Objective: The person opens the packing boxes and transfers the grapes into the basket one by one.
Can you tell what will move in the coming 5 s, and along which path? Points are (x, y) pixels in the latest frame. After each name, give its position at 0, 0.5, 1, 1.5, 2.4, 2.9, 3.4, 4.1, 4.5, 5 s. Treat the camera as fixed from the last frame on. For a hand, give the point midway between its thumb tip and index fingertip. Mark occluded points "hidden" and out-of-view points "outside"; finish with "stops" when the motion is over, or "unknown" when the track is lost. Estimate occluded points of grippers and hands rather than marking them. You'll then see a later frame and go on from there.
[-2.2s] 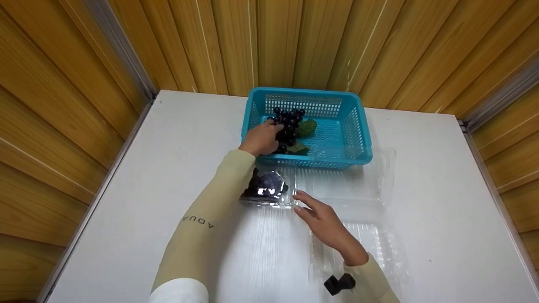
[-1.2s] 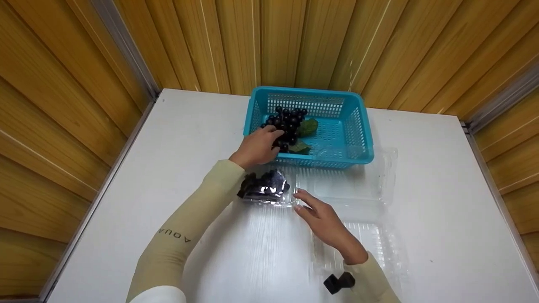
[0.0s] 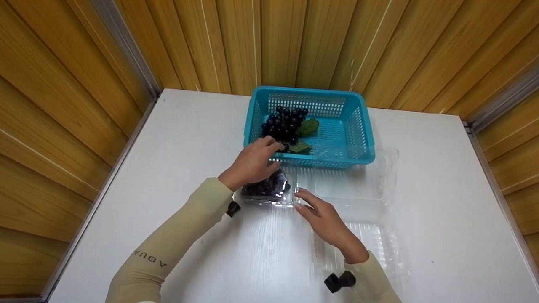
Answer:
left hand: (286, 158) (285, 169) (285, 186) (283, 188) (283, 190) (284, 191) (285, 191) (285, 190) (281, 187) (282, 187)

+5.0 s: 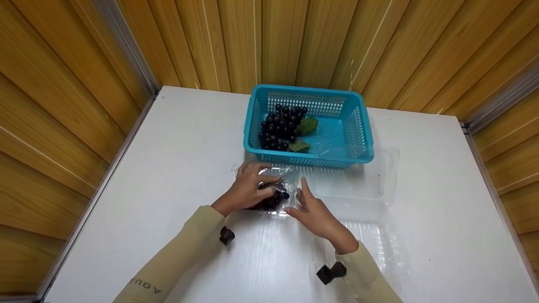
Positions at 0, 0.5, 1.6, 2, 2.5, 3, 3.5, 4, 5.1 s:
left hand: (282, 184) (282, 184) (286, 186) (287, 184) (287, 181) (287, 176) (288, 170) (289, 165) (292, 147)
right hand: (300, 194) (297, 197) (294, 201) stops

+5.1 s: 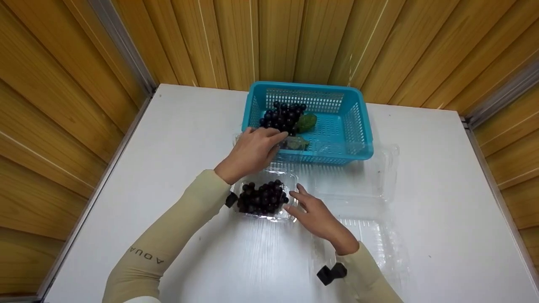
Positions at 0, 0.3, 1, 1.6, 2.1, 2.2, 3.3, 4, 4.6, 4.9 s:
left hand: (290, 145) (289, 145) (287, 146) (288, 148) (288, 147) (288, 148) (283, 152) (283, 167) (285, 185) (282, 194)

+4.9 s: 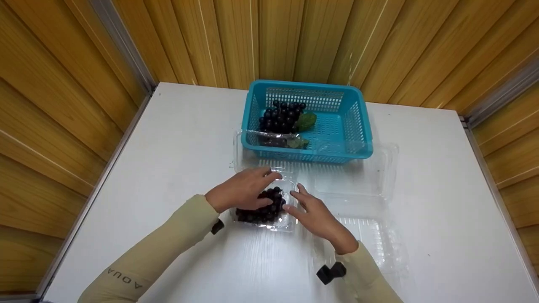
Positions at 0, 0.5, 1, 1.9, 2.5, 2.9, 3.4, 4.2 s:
left hand: (282, 192) (278, 200) (278, 205) (280, 209) stops

